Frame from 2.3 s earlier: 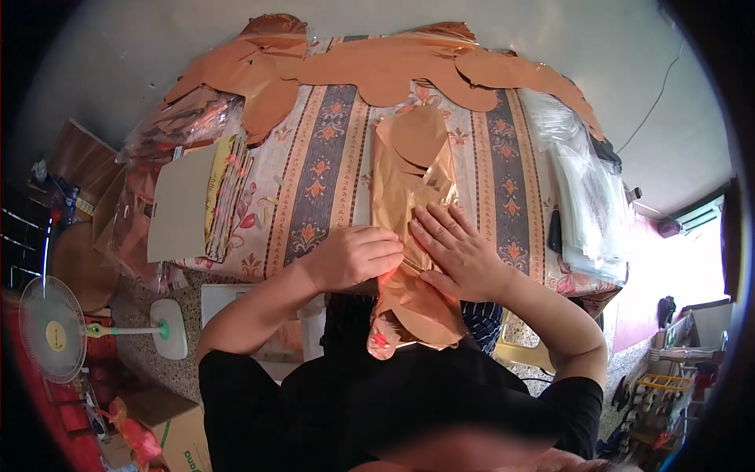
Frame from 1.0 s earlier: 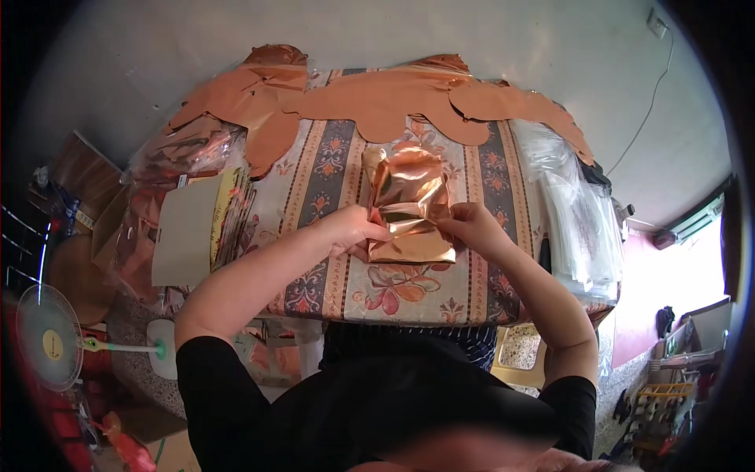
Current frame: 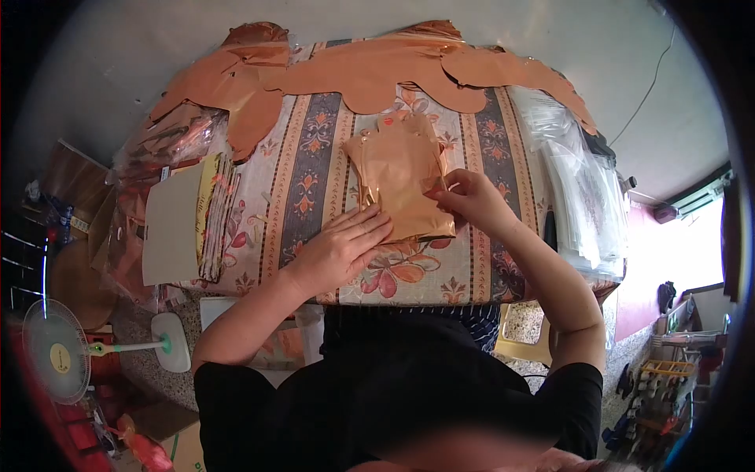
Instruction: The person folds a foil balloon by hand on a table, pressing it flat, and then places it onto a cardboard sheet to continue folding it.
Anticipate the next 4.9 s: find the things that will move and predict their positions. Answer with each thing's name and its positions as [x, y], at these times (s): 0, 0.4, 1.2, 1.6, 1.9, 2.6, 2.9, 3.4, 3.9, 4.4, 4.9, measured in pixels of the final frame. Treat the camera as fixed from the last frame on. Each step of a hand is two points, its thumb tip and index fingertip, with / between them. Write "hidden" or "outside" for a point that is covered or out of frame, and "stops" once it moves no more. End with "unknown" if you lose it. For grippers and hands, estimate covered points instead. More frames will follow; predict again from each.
left hand: [376, 251]/[390, 224] [376, 248]/[390, 224] [379, 243]/[387, 221] [385, 233]/[387, 219] [392, 232]/[400, 211] [393, 227]/[401, 208] [379, 219]/[388, 206] [347, 218]/[358, 200] [375, 226]/[363, 179] [369, 232]/[369, 184] [372, 233]/[369, 181]
right hand: [436, 195]/[440, 197] [459, 202]/[452, 182] [441, 216]/[437, 195] [444, 216]/[438, 193] [443, 216]/[439, 194] [427, 234]/[420, 189] [425, 233]/[421, 184] [426, 233]/[420, 185] [428, 231]/[421, 184] [455, 211]/[448, 172] [451, 220]/[443, 184]

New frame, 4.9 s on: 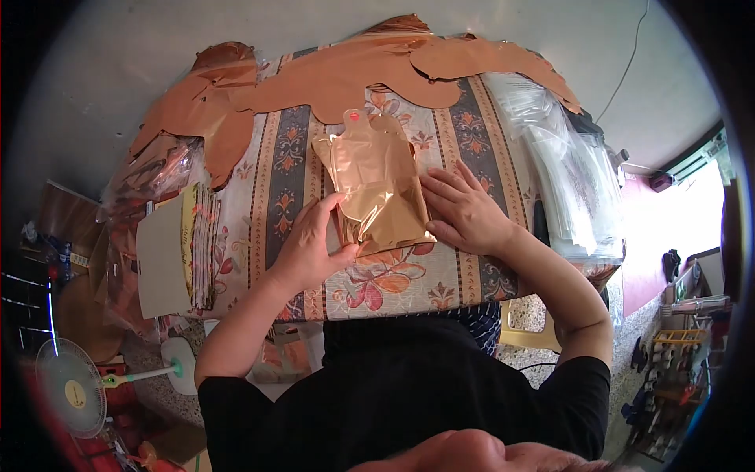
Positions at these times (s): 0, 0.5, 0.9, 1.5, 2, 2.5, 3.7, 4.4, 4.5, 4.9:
left hand: [352, 247]/[342, 195] [352, 246]/[339, 191] [352, 246]/[340, 191] [346, 229]/[338, 182] [345, 228]/[337, 186] [347, 232]/[344, 203] [370, 238]/[361, 192] [358, 222]/[353, 185] [325, 180]/[318, 172] [343, 155]/[328, 164]
right hand: [432, 224]/[420, 187] [418, 200]/[416, 188] [413, 197]/[412, 191] [413, 193]/[403, 154] [414, 200]/[404, 165] [412, 203]/[406, 169] [417, 193]/[410, 163] [382, 225]/[383, 171] stops

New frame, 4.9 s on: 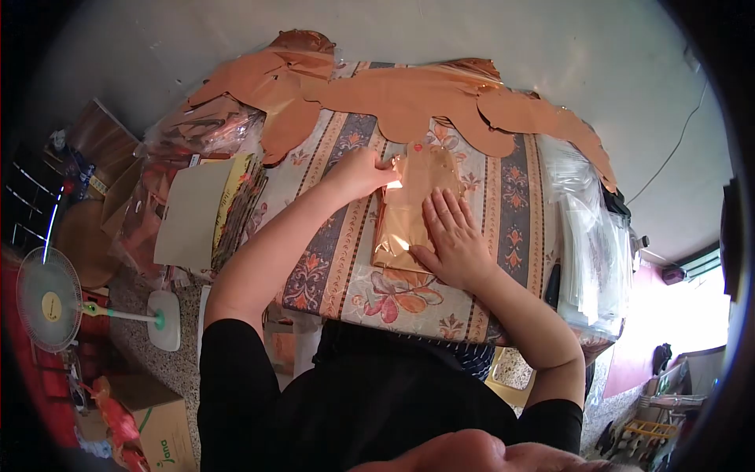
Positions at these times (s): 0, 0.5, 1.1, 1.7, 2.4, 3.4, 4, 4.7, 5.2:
left hand: [398, 174]/[381, 177] [401, 178]/[389, 175] [381, 176]/[395, 161] [384, 172]/[389, 168] [398, 156]/[399, 167] [399, 161]/[406, 171] [410, 177]/[410, 166] [395, 172]/[406, 152] [398, 174]/[400, 171]

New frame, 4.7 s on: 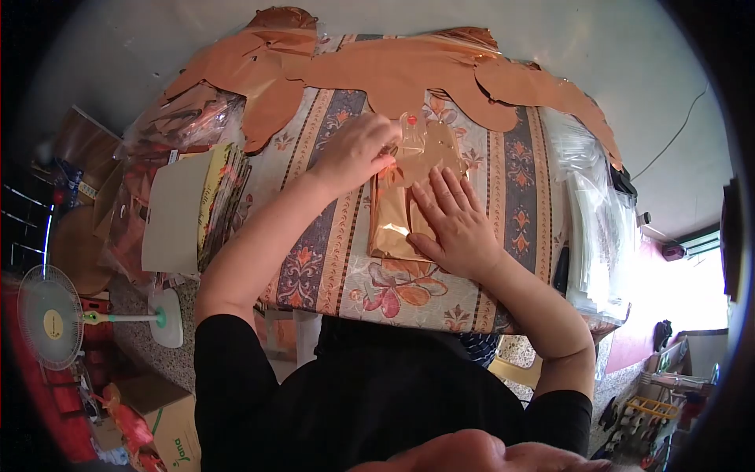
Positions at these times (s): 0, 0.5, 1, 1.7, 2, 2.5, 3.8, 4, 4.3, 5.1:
left hand: [390, 152]/[400, 129] [393, 154]/[395, 150] [385, 179]/[397, 150] [392, 200]/[394, 142] [394, 202]/[393, 143] [384, 181]/[385, 139] [360, 227]/[372, 203] [363, 228]/[374, 207] [378, 212]/[377, 179] [378, 225]/[383, 184]

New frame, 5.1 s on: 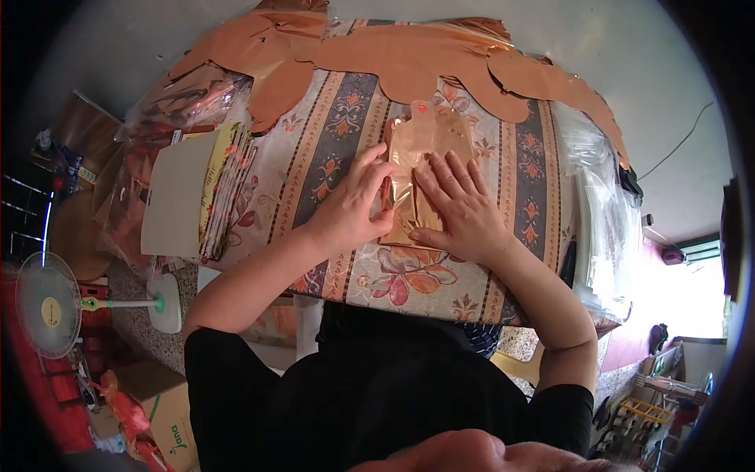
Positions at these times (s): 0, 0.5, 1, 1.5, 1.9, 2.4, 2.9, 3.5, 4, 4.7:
rose-gold foil balloon: [426, 179] [429, 180] [435, 181] [435, 180] [433, 179] [429, 180] [432, 180] [442, 183] [440, 181] [432, 183]
left hand: [389, 210]/[396, 168] [392, 214]/[412, 192] [391, 213]/[415, 193] [391, 212]/[415, 192] [387, 210]/[413, 192] [388, 214]/[414, 192] [394, 219]/[413, 193] [403, 228]/[416, 192] stops
right hand: [413, 235]/[421, 167] [415, 233]/[425, 165] [485, 213]/[484, 180] [473, 224]/[474, 181] [467, 216]/[465, 190] [464, 183]/[473, 178] [465, 184]/[474, 180] [491, 231]/[486, 210] [481, 242]/[474, 219] [463, 191]/[475, 194]

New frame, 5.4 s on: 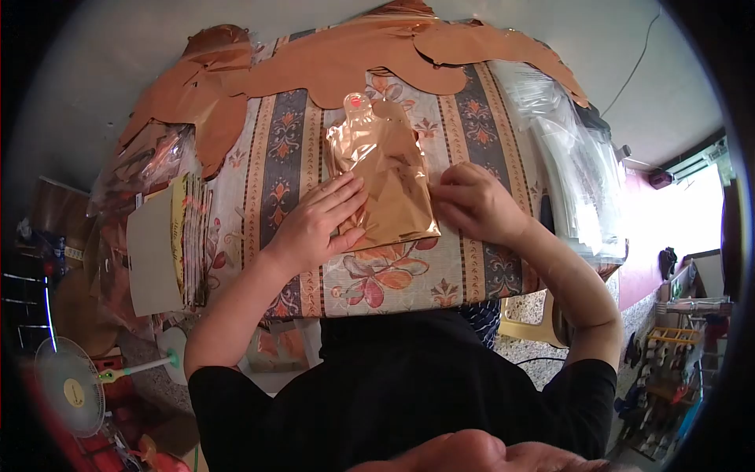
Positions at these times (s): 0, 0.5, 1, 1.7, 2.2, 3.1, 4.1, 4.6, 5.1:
left hand: [360, 231]/[363, 192] [360, 230]/[363, 192] [364, 224]/[363, 194] [362, 223]/[375, 193] [357, 229]/[366, 194] [357, 195]/[353, 148] [325, 174]/[321, 171] [342, 153]/[331, 152] [334, 157]/[332, 130]
right hand: [447, 206]/[433, 188] [436, 208]/[430, 199] [408, 180]/[422, 174] [417, 185]/[408, 161] [410, 193]/[399, 156] [410, 204]/[399, 157] [407, 203]/[399, 157] unknown

